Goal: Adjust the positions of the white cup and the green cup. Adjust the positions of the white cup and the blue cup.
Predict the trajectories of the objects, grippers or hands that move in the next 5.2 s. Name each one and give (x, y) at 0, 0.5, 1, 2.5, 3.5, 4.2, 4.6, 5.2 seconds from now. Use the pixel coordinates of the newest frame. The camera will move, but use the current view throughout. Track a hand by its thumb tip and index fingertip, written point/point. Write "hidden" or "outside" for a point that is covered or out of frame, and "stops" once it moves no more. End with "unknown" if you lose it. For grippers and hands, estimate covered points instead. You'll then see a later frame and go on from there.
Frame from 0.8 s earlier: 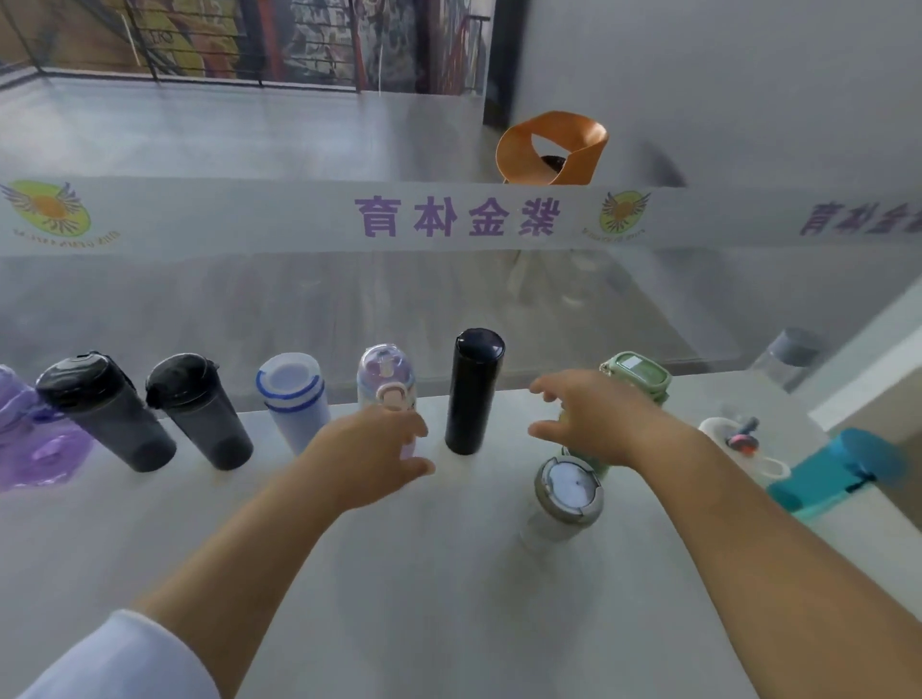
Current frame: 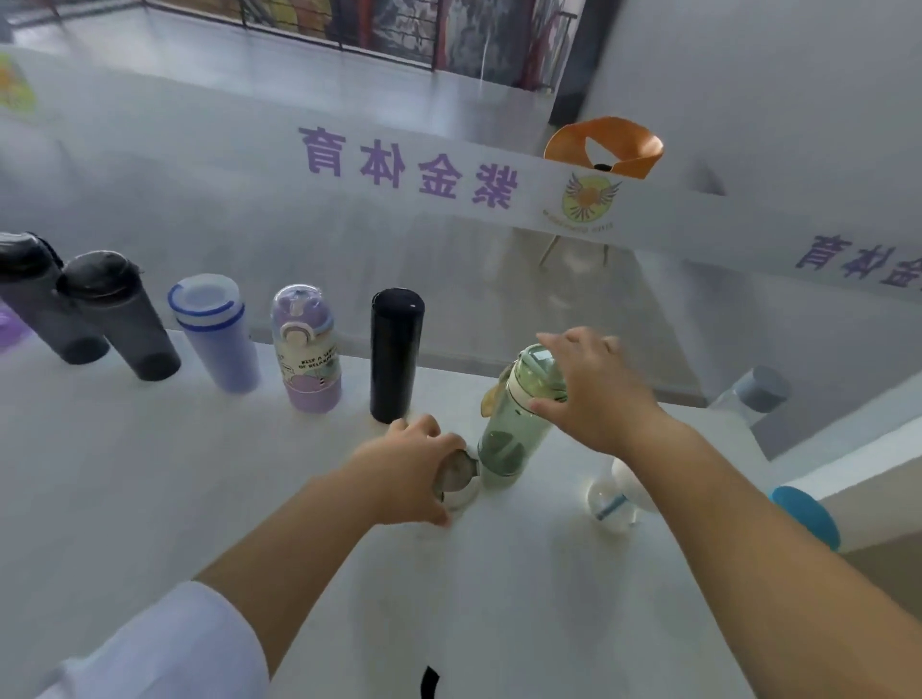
clear cup with white and grey lid: (455, 480) (459, 462) (475, 399) (468, 383) stops
translucent green bottle: (520, 415) (524, 412) (560, 378) stops
white straw cup with handle: (619, 494) (619, 494) (619, 494) (619, 494) (657, 488) (646, 474) (643, 437) (656, 419)
teal blue bottle: (800, 525) (800, 525) (800, 525) (800, 525) (816, 532) (816, 519) (796, 474) (797, 461)
left hand: (459, 516)/(473, 442) (461, 486)/(466, 417) (482, 408)/(476, 359) (511, 408)/(491, 385) (691, 521)/(674, 427) (670, 498)/(651, 451) (666, 461)/(641, 425) (678, 437)/(652, 395)
right hand: (526, 395)/(537, 329) (524, 388)/(527, 335) (558, 354)/(571, 307) (655, 376)/(658, 342) (794, 529)/(800, 469) (786, 535)/(763, 469) (766, 478)/(758, 425) (764, 465)/(762, 416)

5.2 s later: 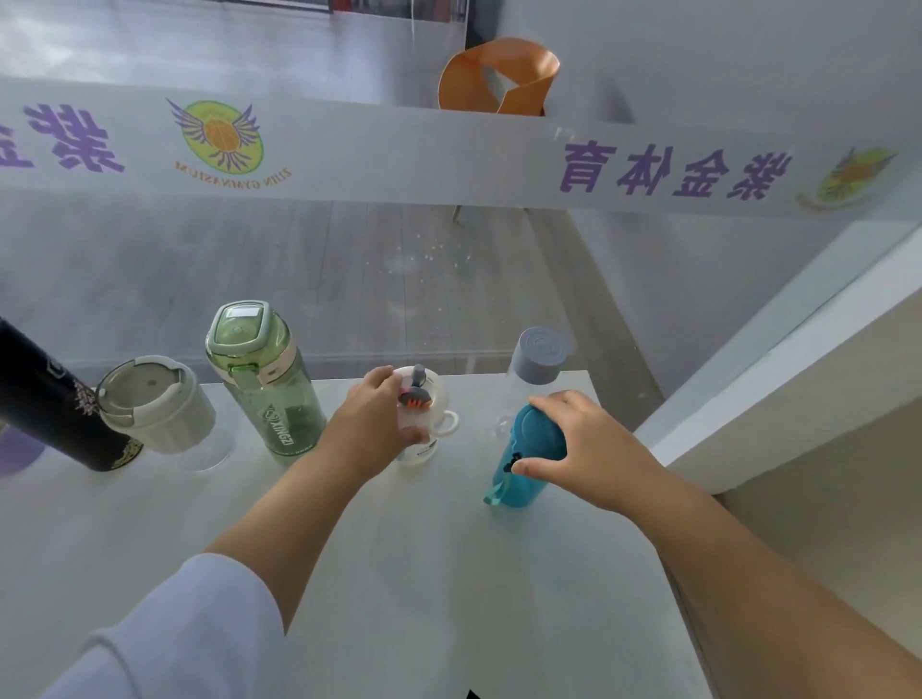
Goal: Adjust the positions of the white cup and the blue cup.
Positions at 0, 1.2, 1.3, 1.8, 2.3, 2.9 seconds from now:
white straw cup with handle: (418, 412) (410, 394) stops
teal blue bottle: (527, 455) (616, 422) stops
clear bottle with grey cap: (527, 380) (537, 384) (535, 388) (526, 409) stops
left hand: (433, 434)/(411, 383) (554, 375)/(549, 321) (554, 379)/(549, 326) (539, 400)/(537, 351) (540, 404)/(537, 348) (544, 408)/(536, 344)
right hand: (509, 460)/(527, 390) (608, 421)/(616, 364) (606, 418)/(613, 361) (614, 419)/(609, 362) (616, 416)/(601, 357) (621, 419)/(604, 355)

